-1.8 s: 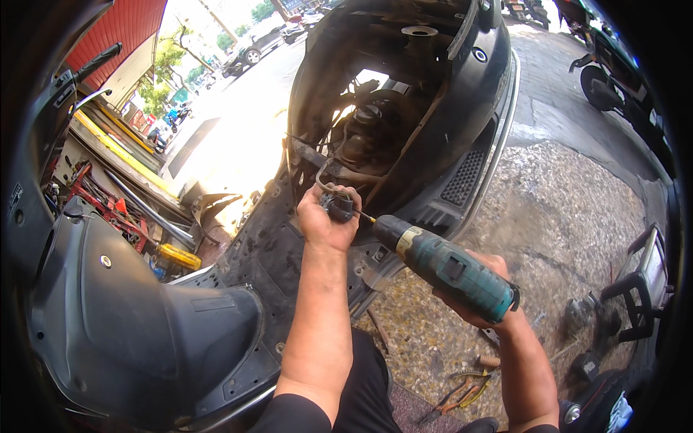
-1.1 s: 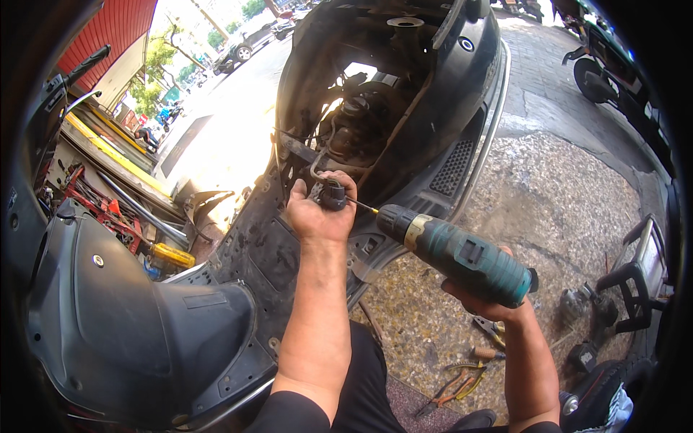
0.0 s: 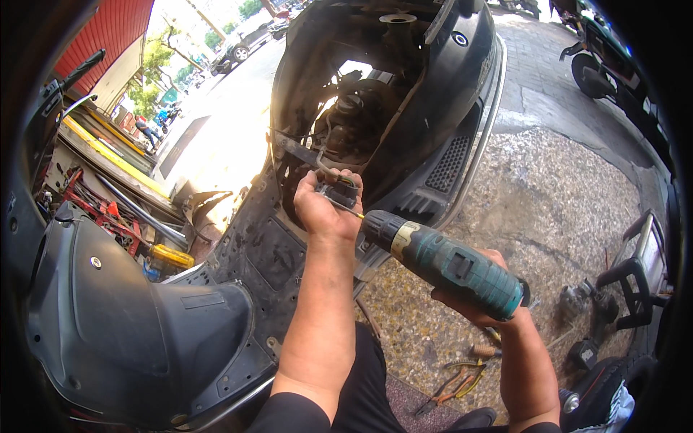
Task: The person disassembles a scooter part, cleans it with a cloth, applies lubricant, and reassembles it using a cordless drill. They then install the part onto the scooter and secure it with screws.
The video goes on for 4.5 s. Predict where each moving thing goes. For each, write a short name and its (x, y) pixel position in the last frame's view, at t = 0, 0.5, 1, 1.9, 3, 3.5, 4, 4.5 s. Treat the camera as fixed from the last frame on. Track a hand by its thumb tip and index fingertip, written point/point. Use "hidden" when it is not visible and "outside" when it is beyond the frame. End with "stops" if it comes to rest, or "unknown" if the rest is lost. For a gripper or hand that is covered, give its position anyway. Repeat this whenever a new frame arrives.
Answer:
teal cordless drill: (449, 266) (454, 264) (458, 263) (486, 319) (463, 322) stops
black choke valve with cable: (342, 194) (346, 192) (350, 191) (355, 194) (411, 202) (416, 204) (407, 214) (398, 217)
small silver metal valve housing: (322, 189) (323, 187) (326, 186) (333, 190) (384, 208) (389, 210) (385, 220) (387, 233)
left hand: (309, 173)/(326, 169) (309, 172)/(327, 169) (311, 174)/(330, 167) (334, 172)/(342, 164) (365, 198)/(414, 211) (436, 259)/(440, 285) (396, 232)/(393, 217) (408, 236)/(404, 228)
right hand: (438, 296)/(439, 265) (442, 293)/(441, 270) (441, 297)/(445, 272) (479, 334)/(478, 327) (414, 188)/(414, 192) (413, 183)/(412, 190) (401, 195)/(401, 194) (381, 206)/(397, 212)

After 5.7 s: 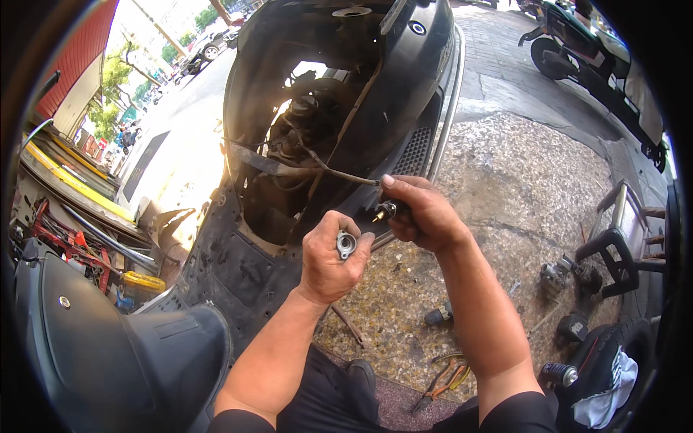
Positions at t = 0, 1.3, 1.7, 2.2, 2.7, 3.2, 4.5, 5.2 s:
black choke valve with cable: (387, 209) hidden hidden (358, 240) stops
small silver metal valve housing: (345, 245) (380, 245) (472, 294) (456, 265) (437, 252) (434, 253) stops
spray can with red straw: (559, 375) (559, 375) (559, 375) (570, 354) (481, 326) (475, 322) stops
left hand: (369, 237)/(353, 236) (390, 261)/(391, 240) (473, 307)/(474, 287) (461, 280)/(455, 259) (441, 265)/(436, 245) (436, 266)/(432, 246) stops
right hand: (386, 175)/(383, 197) (474, 200)/(480, 206) (552, 390)/(578, 382) (572, 355)/(604, 329) (484, 316)/(497, 275) (477, 309)/(489, 271) (472, 307)/(482, 268) (474, 308)/(483, 268)

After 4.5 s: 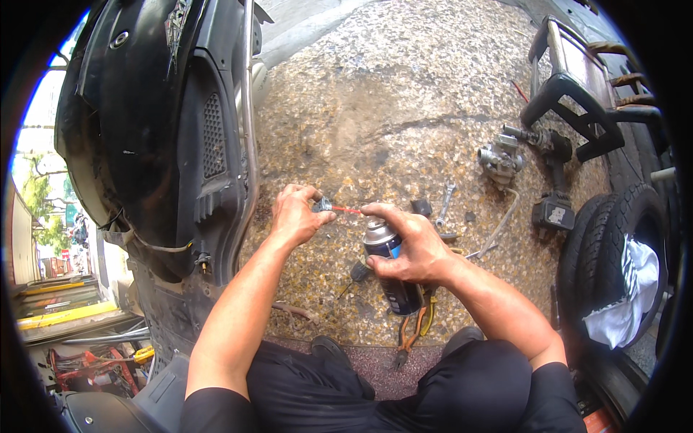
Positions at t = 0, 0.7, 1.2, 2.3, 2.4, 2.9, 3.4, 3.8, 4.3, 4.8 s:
small silver metal valve housing: (323, 205) (323, 201) (322, 204) (331, 199) (337, 203) (563, 213) hidden hidden hidden (438, 273)
spray can with red straw: (392, 266) (394, 266) (393, 266) (514, 295) stops
white cloth with zebra stripes: (626, 293) (626, 293) (626, 293) (626, 293) (626, 293) (628, 294) (621, 248) (620, 246) (624, 244) (658, 301)
left hand: (331, 219)/(317, 198) (329, 216)/(317, 195) (330, 218)/(315, 200) (302, 203)/(298, 185) (309, 206)/(303, 187) (514, 207)/(509, 186) (627, 292)/(627, 279) (621, 295)/(624, 282) (623, 315)/(625, 305) (430, 253)/(421, 228)
right hand: (374, 260)/(364, 208) (376, 261)/(365, 207) (375, 261)/(365, 209) (501, 309)/(533, 271) (518, 316)/(551, 282) (634, 319)/(634, 323) (631, 288)/(631, 269) (629, 297)/(626, 278) (635, 298)/(627, 280) unknown

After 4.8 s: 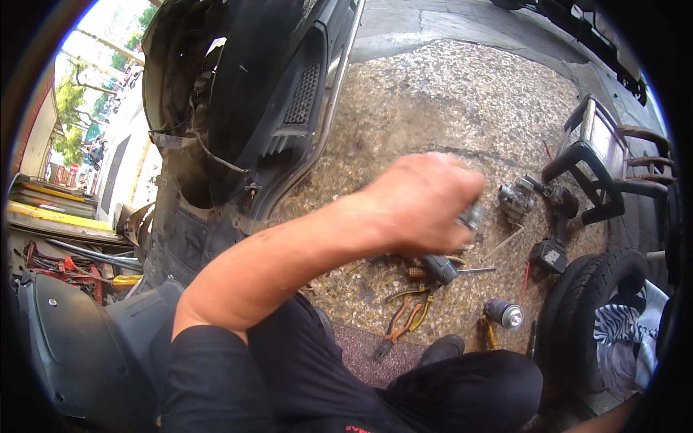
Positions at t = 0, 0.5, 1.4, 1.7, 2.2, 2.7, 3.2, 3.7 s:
small silver metal valve housing: (470, 218) (177, 253) (187, 273) (216, 273) (222, 280) (218, 280) (213, 280) (206, 280)
white cloth with zebra stripes: (630, 341) (590, 146) (437, 164) (359, 143) (309, 211) (309, 219) (316, 219) (314, 209)
left hand: (456, 225)/(455, 204) (204, 256)/(191, 244) (207, 277)/(196, 268) (231, 280)/(220, 270) (238, 286)/(223, 269) (246, 203)/(241, 186) (260, 173)/(266, 165) (253, 170)/(261, 160)
right hand: (645, 345)/(651, 330) (603, 294)/(606, 284) (451, 99)/(449, 102) (312, 69)/(318, 91) (288, 162)/(288, 175) (284, 181)/(283, 190) (290, 180)/(287, 192) (292, 165)/(286, 170)

